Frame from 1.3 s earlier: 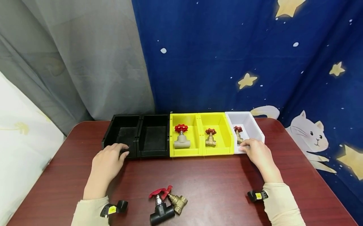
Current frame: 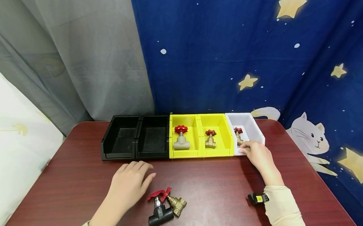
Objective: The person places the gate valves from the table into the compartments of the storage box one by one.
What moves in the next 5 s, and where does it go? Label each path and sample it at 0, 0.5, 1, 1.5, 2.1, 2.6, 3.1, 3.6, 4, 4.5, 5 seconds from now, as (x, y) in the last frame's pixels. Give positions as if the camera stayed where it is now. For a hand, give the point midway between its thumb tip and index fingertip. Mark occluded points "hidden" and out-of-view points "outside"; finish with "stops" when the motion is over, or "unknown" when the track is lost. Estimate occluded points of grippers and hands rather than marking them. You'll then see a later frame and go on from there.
brass gate valve with red handwheel: (175, 202) (175, 202) (175, 202) (175, 202) (175, 202) (175, 202) (175, 202) (180, 201) (180, 198) (174, 194) (166, 184)
left hand: (150, 173) (164, 186) (172, 197) (176, 204) (175, 207) (176, 207) (175, 208) (179, 204) (181, 198) (176, 192) (168, 182)

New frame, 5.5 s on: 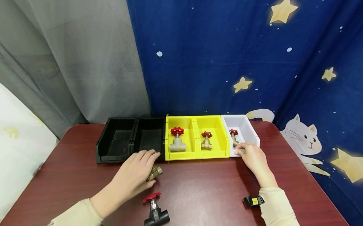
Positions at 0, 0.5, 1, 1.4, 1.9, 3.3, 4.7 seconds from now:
brass gate valve with red handwheel: (153, 170) (150, 158) (148, 145) (150, 140) (152, 140) (155, 142) (154, 142)
left hand: (154, 167) (150, 153) (148, 141) (150, 137) stops

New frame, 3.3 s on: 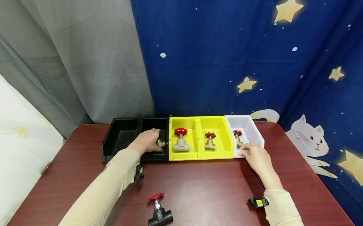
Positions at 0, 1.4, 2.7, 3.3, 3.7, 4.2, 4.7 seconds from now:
left hand: (157, 140) (155, 139) (159, 172) (169, 193) (173, 208) (168, 213) (165, 215)

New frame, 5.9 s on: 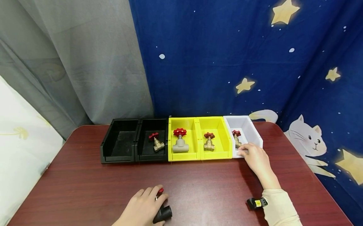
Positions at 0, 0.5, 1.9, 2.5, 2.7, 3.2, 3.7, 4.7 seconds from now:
black gate valve with red handwheel: (160, 210) (157, 199) (132, 164) (122, 150) (119, 147) (120, 143) (124, 139) (126, 145)
left hand: (163, 210) (160, 199) (131, 162) (119, 148) (116, 145) (118, 141) (122, 138) (126, 145)

